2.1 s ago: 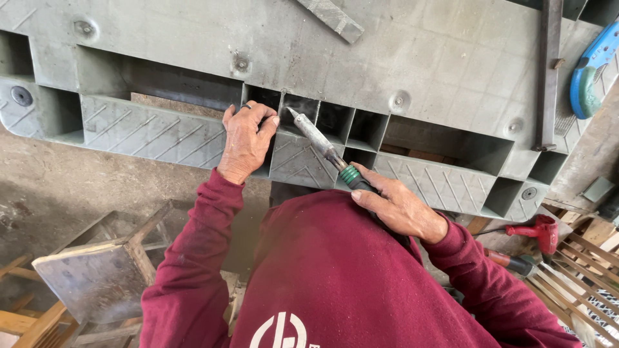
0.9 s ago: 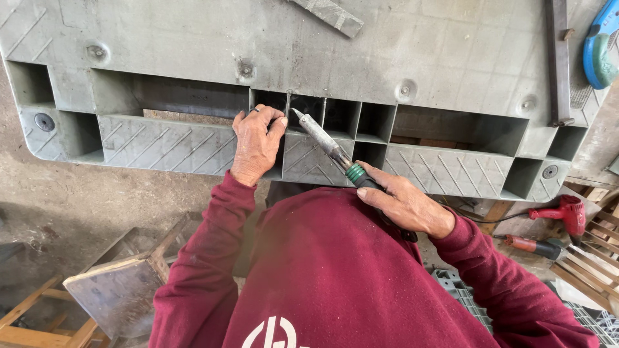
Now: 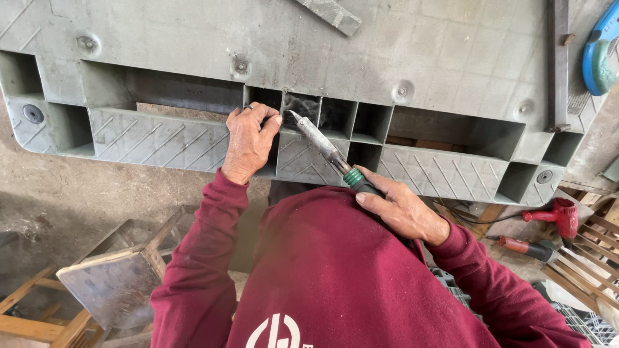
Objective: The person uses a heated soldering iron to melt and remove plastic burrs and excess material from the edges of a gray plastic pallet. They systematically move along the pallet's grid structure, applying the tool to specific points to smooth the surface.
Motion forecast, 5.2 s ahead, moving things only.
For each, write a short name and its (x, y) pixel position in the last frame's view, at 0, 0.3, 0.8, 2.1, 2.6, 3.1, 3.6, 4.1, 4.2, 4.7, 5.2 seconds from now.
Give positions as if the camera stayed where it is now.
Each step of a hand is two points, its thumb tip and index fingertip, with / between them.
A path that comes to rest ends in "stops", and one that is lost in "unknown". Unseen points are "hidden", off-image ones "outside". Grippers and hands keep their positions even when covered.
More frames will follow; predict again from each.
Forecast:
soldering iron with green and black handle: (352, 176) (354, 172) (358, 168) (370, 172) (354, 192) (337, 176) (341, 169) (347, 163) (348, 163) (353, 162) (356, 167)
left hand: (279, 118)/(277, 119) (279, 119)/(277, 121) (280, 122)/(277, 123) (278, 123)/(276, 119) (274, 112)/(272, 103) (278, 117)/(278, 108) (279, 118)/(279, 108) (279, 118)/(279, 108) stops
right hand: (360, 196)/(355, 167) (364, 193)/(357, 165) (368, 188)/(360, 160) (380, 202)/(377, 183) (366, 201)/(354, 196) (354, 179)/(345, 198) (361, 168)/(354, 197) (375, 164)/(356, 178) (377, 164)/(353, 179) (381, 158)/(346, 171) (382, 165)/(361, 186)

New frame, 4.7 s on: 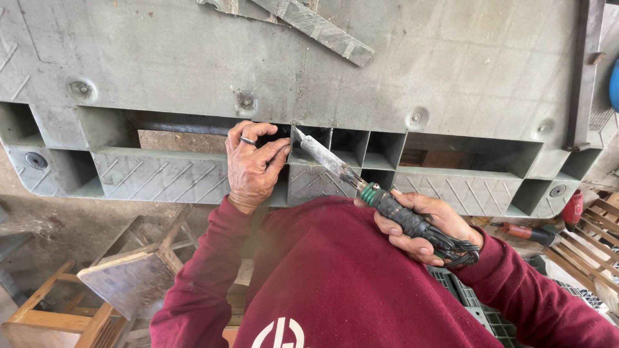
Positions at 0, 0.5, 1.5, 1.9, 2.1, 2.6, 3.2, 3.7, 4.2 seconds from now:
soldering iron with green and black handle: (370, 194) (374, 198) (385, 181) (390, 199) (371, 217) (356, 215) (361, 220) (356, 217) (351, 216)
right hand: (401, 192)/(363, 203) (402, 198)/(380, 218) (396, 207)/(393, 164) (402, 220)/(393, 186) (390, 224)/(369, 210) (375, 218)/(352, 221) (382, 213)/(378, 245) (383, 212)/(382, 256) (376, 212)/(371, 254)

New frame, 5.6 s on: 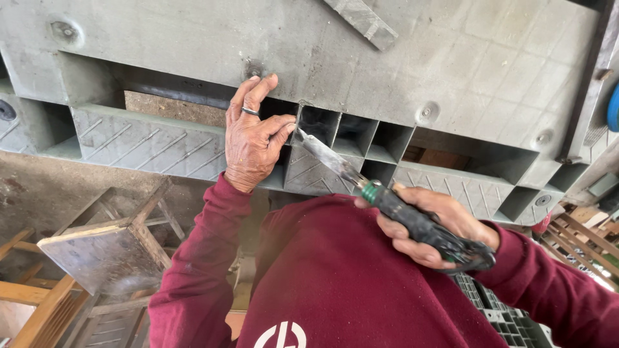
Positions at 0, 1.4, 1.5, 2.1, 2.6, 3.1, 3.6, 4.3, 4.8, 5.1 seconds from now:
soldering iron with green and black handle: (371, 192) (369, 187) (370, 187) (349, 189) (348, 202) (347, 201) (344, 202) (345, 199) (350, 189) (362, 186)
left hand: (295, 128)/(292, 122) (293, 140)/(299, 124) (293, 140)/(298, 124) (292, 141)/(298, 124) (290, 139)/(294, 123) stops
right hand: (404, 188)/(365, 208) (388, 187)/(365, 208) (389, 185)/(365, 209) (363, 196)/(350, 217) (354, 224)/(342, 213) (351, 226)/(338, 199) (348, 230)/(337, 207) (350, 222)/(337, 209) (357, 211)/(350, 211) (378, 206)/(381, 224)

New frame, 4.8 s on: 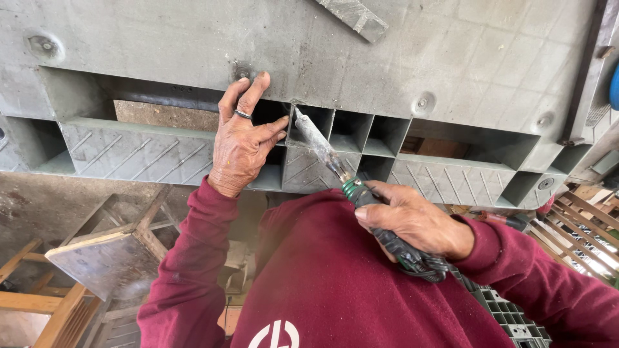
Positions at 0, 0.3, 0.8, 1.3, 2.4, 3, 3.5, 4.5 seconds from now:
soldering iron with green and black handle: (353, 188) (366, 185) (383, 194) (378, 181) (387, 121) (363, 127) (367, 122) (366, 118)
right hand: (361, 210)/(354, 209) (383, 205)/(387, 222) (382, 226)/(385, 188) (387, 208)/(391, 164) (418, 118)/(377, 108) (393, 107)/(350, 104) (402, 106)/(358, 97) (400, 101)/(358, 93)

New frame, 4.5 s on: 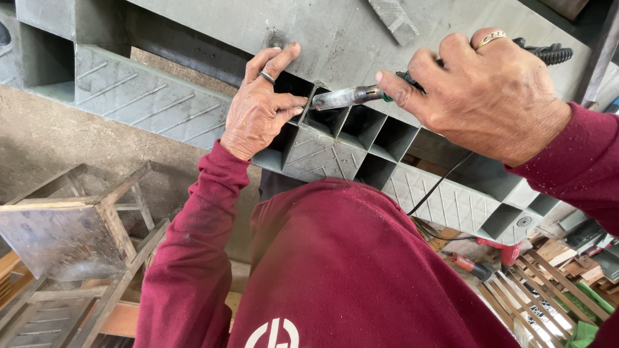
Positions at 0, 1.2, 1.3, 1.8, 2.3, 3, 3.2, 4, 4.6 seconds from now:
soldering iron with green and black handle: (391, 92) (391, 116) (392, 118) (389, 110) (390, 106) (390, 115) (390, 115) (393, 103) (398, 97)
right hand: (424, 81)/(389, 66) (426, 113)/(383, 102) (431, 110)/(384, 101) (417, 106)/(385, 90) (420, 106)/(388, 89) (415, 114)/(386, 97) (414, 115)/(386, 97) (427, 101)/(391, 87) (429, 95)/(396, 81)

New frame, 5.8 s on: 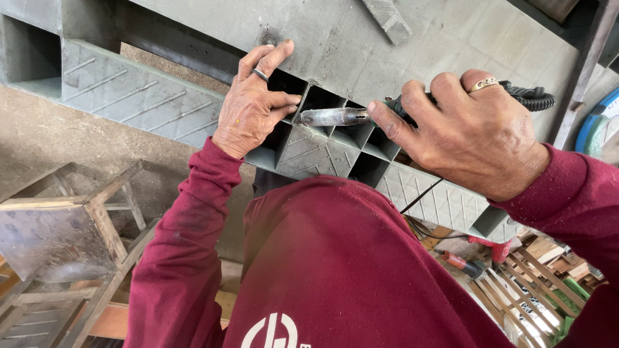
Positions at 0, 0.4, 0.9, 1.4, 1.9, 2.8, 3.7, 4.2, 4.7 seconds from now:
soldering iron with green and black handle: (383, 113) (386, 116) (413, 145) (402, 134) (408, 153) (361, 195) (375, 197) (365, 188) (360, 191)
right hand: (417, 106)/(379, 96) (429, 112)/(393, 97) (430, 168)/(422, 132) (432, 140)/(397, 125) (425, 181)/(419, 144) (368, 211)/(367, 176) (381, 218)/(381, 180) (370, 210)/(372, 173) (365, 210)/(368, 171)

